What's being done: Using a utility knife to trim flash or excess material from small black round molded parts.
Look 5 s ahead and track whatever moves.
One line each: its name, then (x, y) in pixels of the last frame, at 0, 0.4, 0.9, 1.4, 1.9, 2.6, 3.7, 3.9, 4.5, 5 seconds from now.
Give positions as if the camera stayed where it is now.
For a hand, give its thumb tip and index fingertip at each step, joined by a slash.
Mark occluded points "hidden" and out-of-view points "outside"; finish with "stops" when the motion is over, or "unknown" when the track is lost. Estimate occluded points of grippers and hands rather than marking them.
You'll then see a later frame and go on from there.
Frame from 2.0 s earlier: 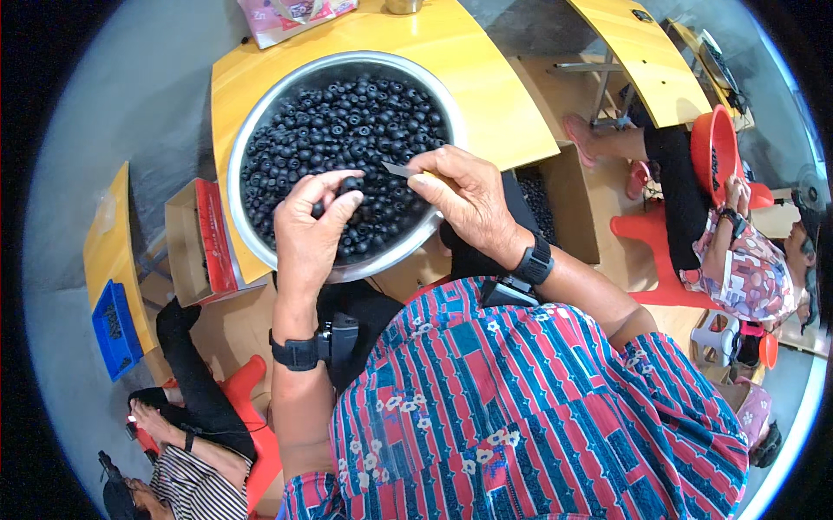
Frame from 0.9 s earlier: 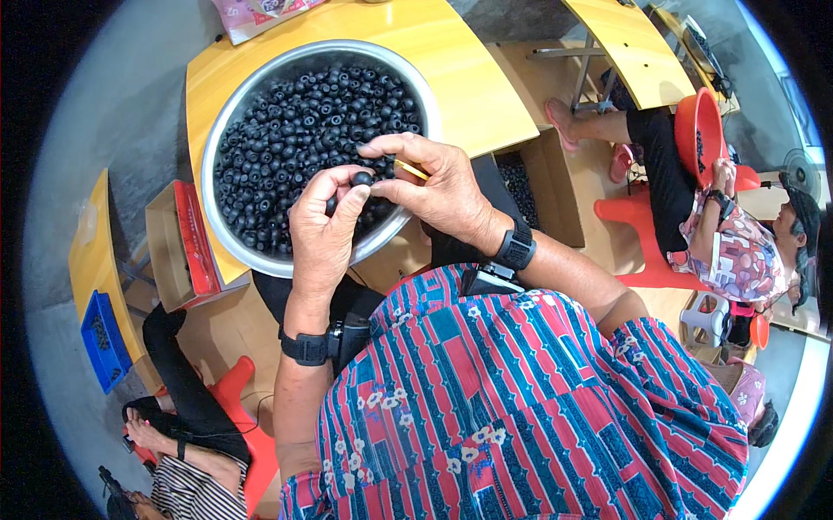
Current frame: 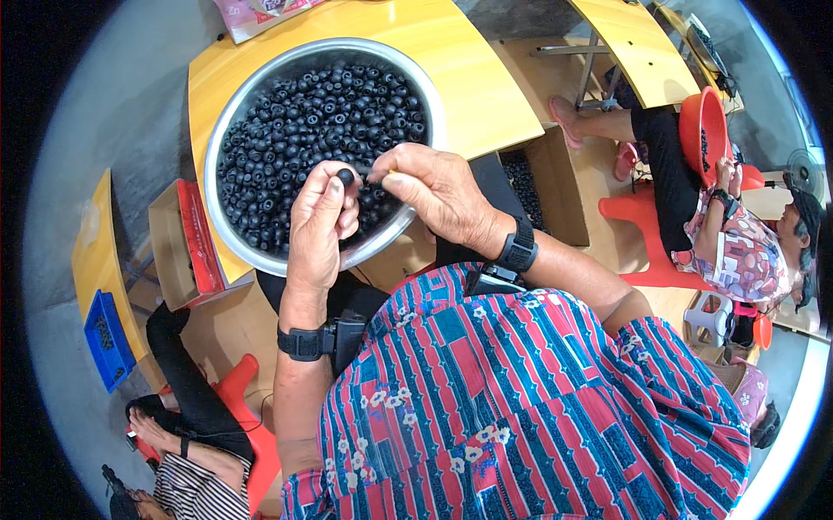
yellow utility knife: (388, 174) (385, 192) (384, 188) (382, 184) (388, 159) (386, 189) (384, 187) (383, 188) (377, 172) (381, 185)
right hand: (382, 186)/(380, 175) (375, 204)/(382, 190) (375, 201)/(377, 185) (374, 199)/(383, 189) (379, 173)/(383, 170) (373, 203)/(376, 190) (375, 195)/(374, 186) (375, 196)/(375, 186) (373, 183)/(374, 175) (370, 198)/(351, 165)

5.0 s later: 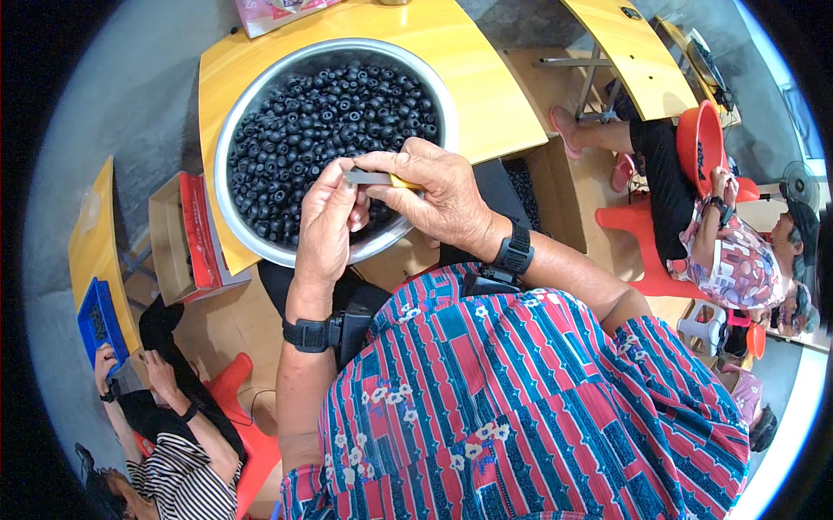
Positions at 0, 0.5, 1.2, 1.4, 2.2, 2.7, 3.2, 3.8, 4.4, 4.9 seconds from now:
yellow utility knife: (391, 179) (389, 202) (407, 175) (410, 176) (406, 173) (410, 163) (405, 170) (395, 186) stops
small black round molded part: (354, 174) (358, 170) (258, 163) hidden hidden hidden hidden hidden hidden hidden
small black round molded part: hidden hidden hidden (269, 166) (313, 166) (380, 174) (378, 180) (364, 175) stops
handful of small black round molded parts: hidden hidden (263, 184) (264, 181) (286, 182) hidden hidden hidden hidden hidden
left hand: (347, 171)/(370, 168) (350, 166)/(370, 171) (247, 169)/(260, 147) (252, 159)/(262, 144) (316, 170)/(313, 158) (360, 177)/(370, 162) (360, 174)/(376, 167) (352, 177)/(363, 167) stops
right hand: (379, 192)/(363, 159) (392, 204)/(364, 170) (391, 195)/(385, 171) (391, 193)/(385, 170) (390, 189)/(382, 170) (385, 190)/(381, 162) (385, 192)/(380, 167) (388, 196)/(394, 182) stops

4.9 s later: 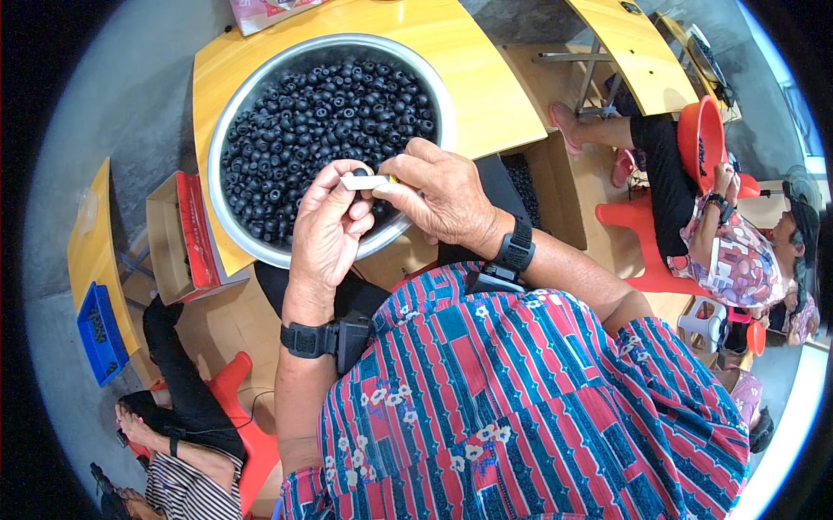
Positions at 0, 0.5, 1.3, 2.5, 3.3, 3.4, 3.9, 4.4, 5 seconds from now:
yellow utility knife: (389, 181) (403, 170) (394, 194) (395, 159) (389, 201) (389, 203) (392, 187) (392, 180) (399, 157)
small black round molded part: (359, 175) (357, 175) (354, 175) (361, 181) (352, 177) (353, 177) (356, 176) (359, 174) (303, 167)
left hand: (346, 174)/(360, 165) (343, 172)/(357, 165) (340, 173)/(354, 167) (345, 177)/(359, 170) (338, 174)/(353, 164) (339, 171)/(355, 163) (343, 176)/(356, 169) (346, 175)/(358, 169) (286, 173)/(307, 166)
right hand: (381, 191)/(392, 179) (383, 189)/(376, 155) (379, 212)/(378, 183) (385, 172)/(393, 161) (382, 208)/(357, 167) (382, 210)/(357, 171) (379, 203)/(383, 179) (379, 194)/(391, 177) (392, 168)/(397, 162)

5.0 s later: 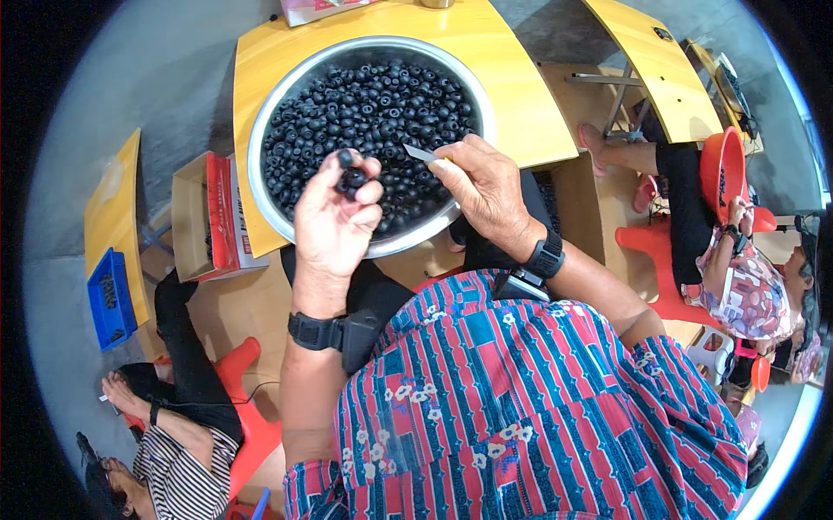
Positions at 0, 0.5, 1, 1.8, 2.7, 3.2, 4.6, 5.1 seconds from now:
yellow utility knife: (439, 160) (443, 166) (440, 171) (439, 168) (445, 171) (445, 172) (436, 180) (436, 178)
small black round molded part: (355, 178) (292, 168) (313, 165) (343, 163) (412, 176) (421, 177) (409, 172) (409, 170)
handful of small black round molded parts: (348, 190) (287, 185) hidden hidden (376, 189) stops
left hand: (328, 163)/(349, 159) (269, 155)/(285, 147) (310, 151)/(317, 144) (343, 167)/(340, 152) (417, 183)/(413, 171) (420, 183)/(422, 167) (404, 173)/(414, 169) (405, 173)/(413, 168)
right hand: (432, 169)/(437, 165) (437, 174)/(441, 168) (434, 178)/(438, 173) (429, 180)/(435, 171) (424, 185)/(427, 180) (424, 191)/(416, 167) (424, 192)/(436, 178) (424, 189)/(436, 178)

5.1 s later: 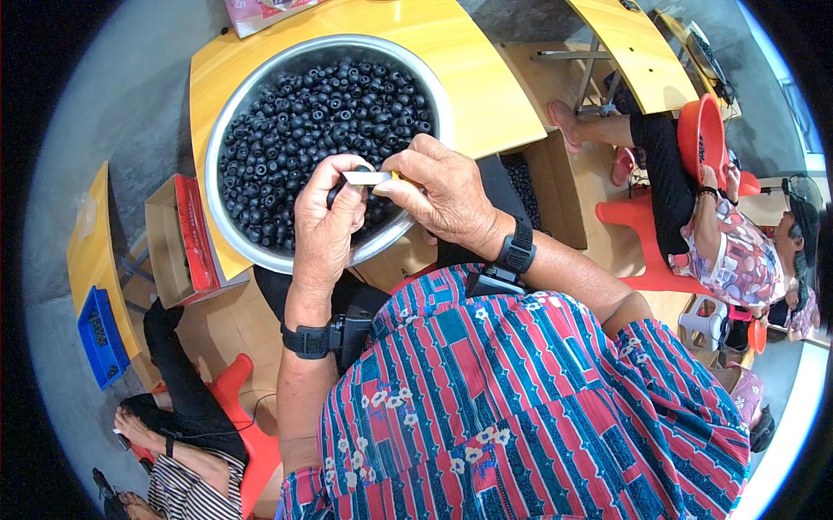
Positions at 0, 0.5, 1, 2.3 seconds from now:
yellow utility knife: (392, 177) (393, 167) (392, 176) (410, 169)
handful of small black round molded parts: (333, 198) (331, 196) hidden (285, 193)
right hand: (380, 190)/(392, 176) (386, 175)/(394, 169) (381, 190)/(392, 177) (391, 182)/(386, 161)

